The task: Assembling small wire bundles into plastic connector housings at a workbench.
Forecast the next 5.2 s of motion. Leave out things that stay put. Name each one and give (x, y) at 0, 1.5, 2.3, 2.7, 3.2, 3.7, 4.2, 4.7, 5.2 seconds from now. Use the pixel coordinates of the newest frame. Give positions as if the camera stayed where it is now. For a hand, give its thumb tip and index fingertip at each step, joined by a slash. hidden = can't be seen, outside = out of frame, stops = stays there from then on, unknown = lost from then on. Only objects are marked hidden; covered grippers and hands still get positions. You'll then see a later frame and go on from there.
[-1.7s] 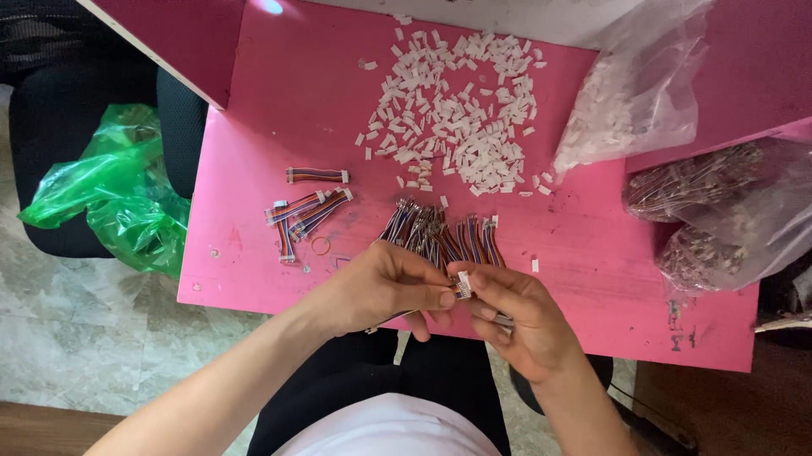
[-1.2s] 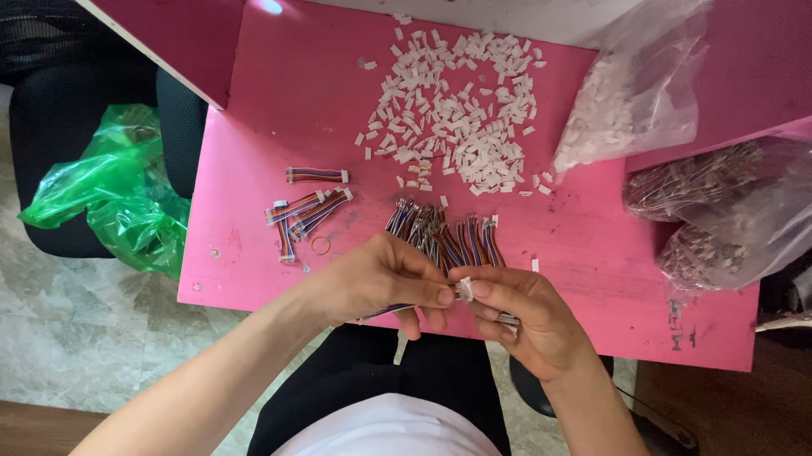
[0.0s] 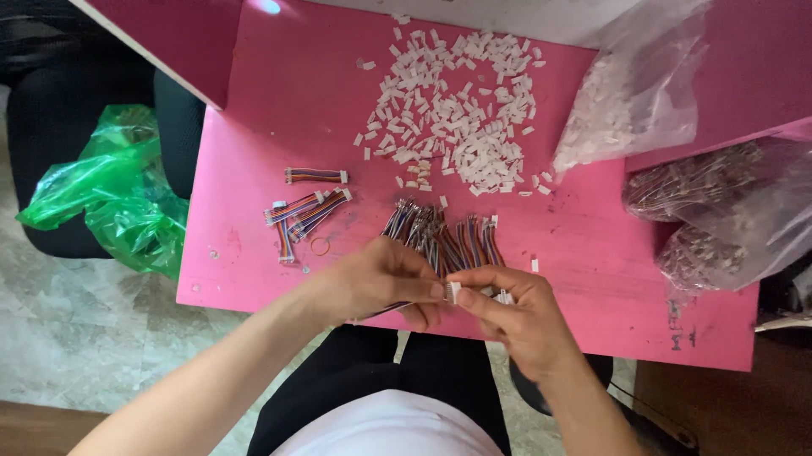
multicolored wire bundle: (401, 304) (425, 284) (439, 268) (443, 267) hidden hidden hidden hidden (411, 257)
white connector housing: (453, 293) (442, 290) (451, 270) (451, 270) (449, 274) (447, 279) (445, 271) (443, 268) (426, 260)
handful of white connector housings: (504, 299) (484, 297) (490, 315) (488, 321) (487, 321) (485, 322) (483, 314) hidden hidden
left hand: (440, 291)/(439, 303) (424, 296)/(420, 298) (435, 275)/(432, 263) (435, 286)/(437, 259) (427, 293)/(435, 265) (428, 290)/(433, 266) (424, 285)/(429, 260) (432, 284)/(431, 267) (401, 267)/(408, 253)
right hand: (465, 294)/(457, 282) (447, 296)/(440, 285) (459, 274)/(452, 264) (461, 274)/(452, 265) (455, 276)/(449, 270) (455, 279)/(445, 271) (456, 275)/(445, 267) (452, 275)/(446, 266) (461, 274)/(457, 270)

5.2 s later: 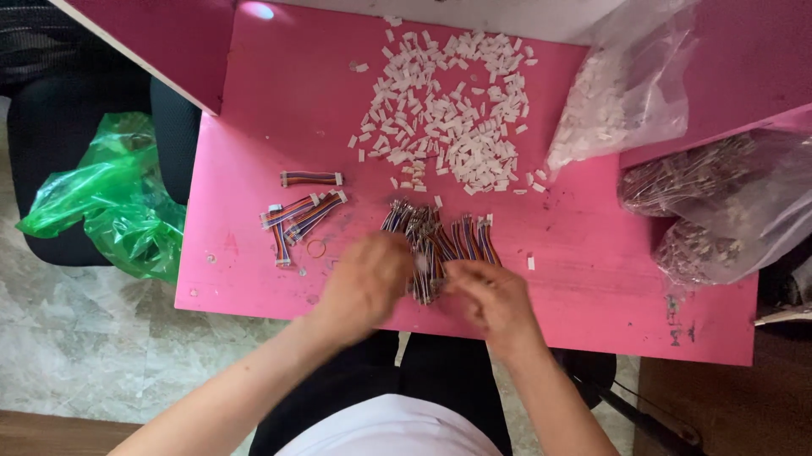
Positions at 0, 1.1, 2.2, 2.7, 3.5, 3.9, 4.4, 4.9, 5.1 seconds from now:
multicolored wire bundle: (406, 260) (299, 227) stops
multicolored wire bundle: hidden (447, 239) (443, 288) (441, 294) (440, 302) (440, 292) (439, 284) stops
white connector housing: (421, 262) (329, 220) stops
white connector housing: hidden hidden (460, 282) (460, 288) (458, 298) (455, 293) (455, 278) stops
handful of white connector housings: hidden (484, 296) (492, 302) (503, 325) hidden hidden (500, 289) (489, 288) (488, 290)
left hand: (397, 269)/(404, 255) (450, 257)/(459, 263) (444, 295)/(456, 301) (442, 300)/(454, 304) (439, 305)/(438, 318) (438, 301)/(436, 307) (429, 288)/(431, 302) (432, 289)/(425, 293) (435, 289)/(424, 290)
right hand: (458, 275)/(454, 272) (451, 288)/(450, 302) (478, 271)/(461, 264) (474, 295)/(454, 284) (477, 298)/(458, 287) (470, 296)/(456, 286) (460, 287)/(455, 276) (455, 285)/(450, 276) (454, 290)/(449, 278)

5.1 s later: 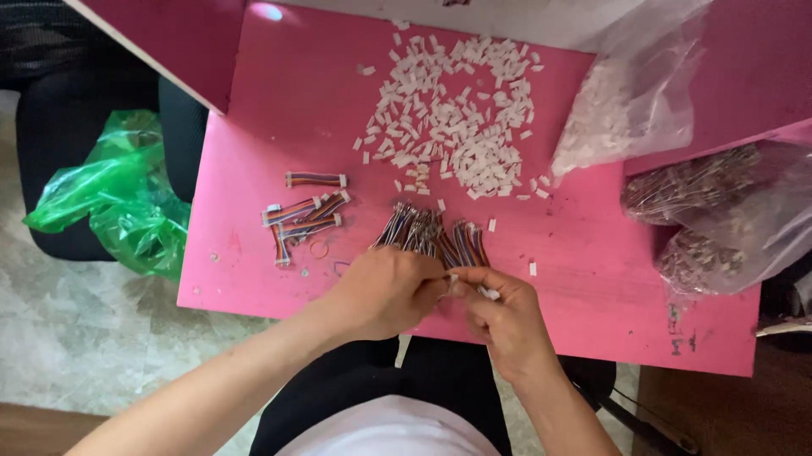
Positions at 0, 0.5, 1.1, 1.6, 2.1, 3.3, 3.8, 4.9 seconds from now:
multicolored wire bundle: (443, 280) (436, 273) (435, 269) (408, 264) (334, 226) (325, 236) stops
multicolored wire bundle: hidden hidden hidden hidden hidden (455, 260) (444, 287) (436, 279)
white connector housing: (453, 281) (446, 274) (446, 270) (429, 269) hidden (344, 215) stops
handful of white connector housings: (490, 293) (487, 289) (486, 286) hidden hidden (483, 323) (512, 310) (488, 312)
left hand: (437, 291)/(427, 291) (437, 284)/(426, 285) (430, 282)/(430, 267) (407, 267)/(404, 251) (388, 237)/(385, 224) (429, 245)/(450, 256) (452, 269)/(465, 279) (435, 285)/(445, 295)
right hand: (456, 292)/(451, 280) (455, 284)/(449, 275) (455, 276)/(448, 269) (460, 279)/(456, 278) (479, 266)/(490, 262) (468, 294)/(449, 300) (486, 276)/(464, 273) (478, 284)/(455, 271)

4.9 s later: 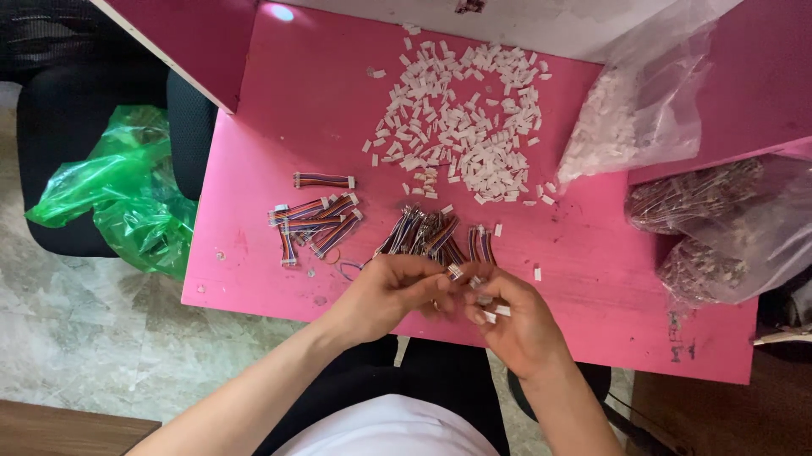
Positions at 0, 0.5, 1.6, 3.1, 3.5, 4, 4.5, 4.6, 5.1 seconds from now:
multicolored wire bundle: (444, 277) (446, 296) (410, 315) (407, 314) (404, 314) (399, 317) (403, 319) (403, 315) (413, 320)
white connector housing: (476, 281) (476, 291) (462, 300) (456, 307) stops
handful of white connector housings: (495, 312) (494, 317) (494, 331) (501, 335) stops
left hand: (444, 284)/(453, 294) (449, 303)/(458, 314) (443, 311)/(438, 326) (438, 312)/(433, 325) (436, 312)/(430, 326) (432, 317)/(430, 330) (435, 316)/(437, 326) stops
right hand: (485, 284)/(462, 270) (479, 277)/(467, 276) (478, 304)/(466, 291) (471, 307)/(457, 297) (469, 308)/(457, 298) (466, 318)/(454, 309) (473, 310)/(457, 300) (474, 307)/(458, 297) (469, 313)/(457, 304)

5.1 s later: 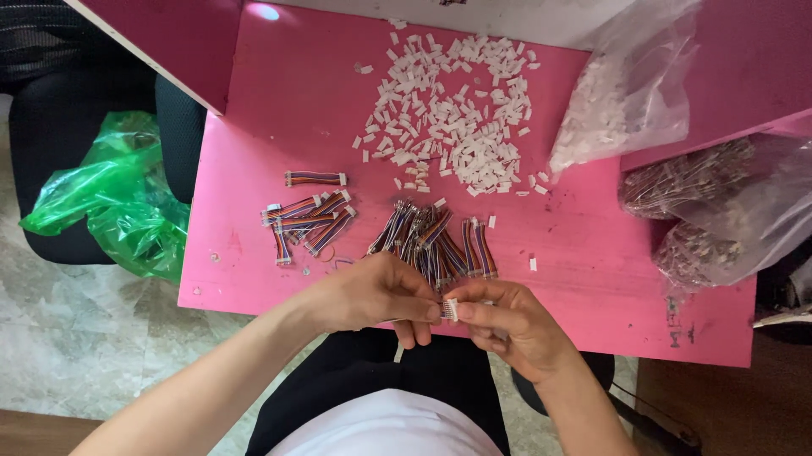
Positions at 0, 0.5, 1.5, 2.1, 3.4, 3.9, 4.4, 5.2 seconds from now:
multicolored wire bundle: (406, 318) (420, 289) (420, 284) (307, 224) stops
multicolored wire bundle: (483, 247) (483, 247) (483, 247) (488, 252) (435, 307) (422, 286) (412, 316) (398, 321)
white connector housing: (452, 309) (443, 293) (436, 287) (330, 210) stops
handful of white connector housings: (499, 334) (479, 299) (469, 295) hidden hidden (485, 299) (488, 324) (496, 332)
left hand: (433, 312)/(433, 324) (431, 305)/(421, 318) (416, 294)/(413, 299) (394, 252)/(401, 243) (462, 285)/(468, 301) (437, 272)/(452, 284) (441, 299)/(449, 315) (441, 309)/(437, 328)
right hand: (465, 309)/(454, 301) (448, 303)/(442, 293) (442, 292)/(438, 283) (493, 274)/(498, 275) (479, 268)/(463, 270) (490, 268)/(455, 254) (469, 287)/(448, 280) (475, 302)/(455, 288)

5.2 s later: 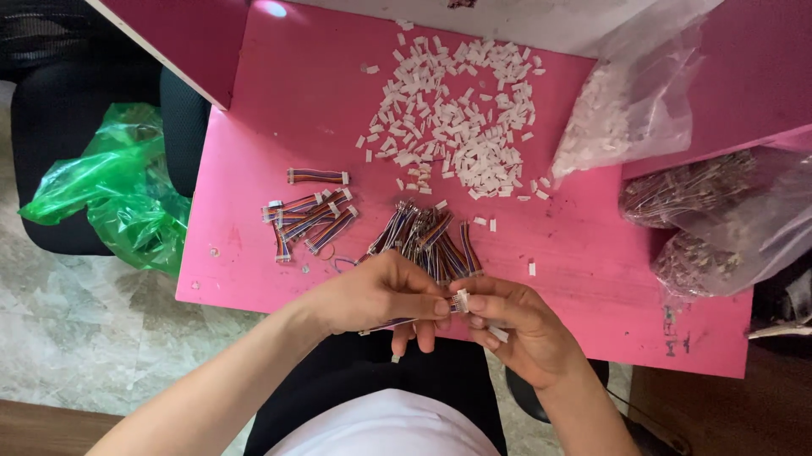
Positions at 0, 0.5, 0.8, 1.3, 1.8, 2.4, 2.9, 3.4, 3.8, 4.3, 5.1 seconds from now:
multicolored wire bundle: (403, 319) (405, 319) (405, 317) (441, 294) (427, 290) (429, 292) (445, 282) (440, 284) (409, 264) (314, 211) (314, 211)
multicolored wire bundle: (469, 247) (469, 247) (469, 247) (469, 247) (469, 247) (469, 247) (469, 247) (469, 247) (469, 247) (479, 247) (433, 293)
white connector housing: (463, 300) (460, 303) (457, 303) (455, 294) (449, 297) (445, 296) (453, 284) (448, 287) (426, 267) (344, 204) (344, 204)
handful of white connector housings: (497, 333) (501, 336) (504, 336) (495, 305) (489, 306) (484, 306) (493, 331) (482, 298) hidden hidden hidden
left hand: (444, 309)/(439, 328) (443, 311)/(438, 328) (440, 309)/(441, 322) (441, 302)/(435, 316) (432, 299)/(423, 308) (426, 302)/(430, 300) (440, 297)/(438, 285) (432, 295)/(435, 281) (399, 271)/(407, 258) (411, 268)/(413, 260) (448, 272)/(464, 282)
right hand: (476, 302)/(457, 288) (477, 304)/(458, 291) (476, 304)/(460, 291) (459, 304)/(452, 290) (452, 307)/(447, 293) (444, 305)/(440, 290) (463, 292)/(456, 280) (454, 291)/(449, 283) (463, 289)/(457, 288) (483, 271)/(488, 270) (469, 306)/(453, 305)

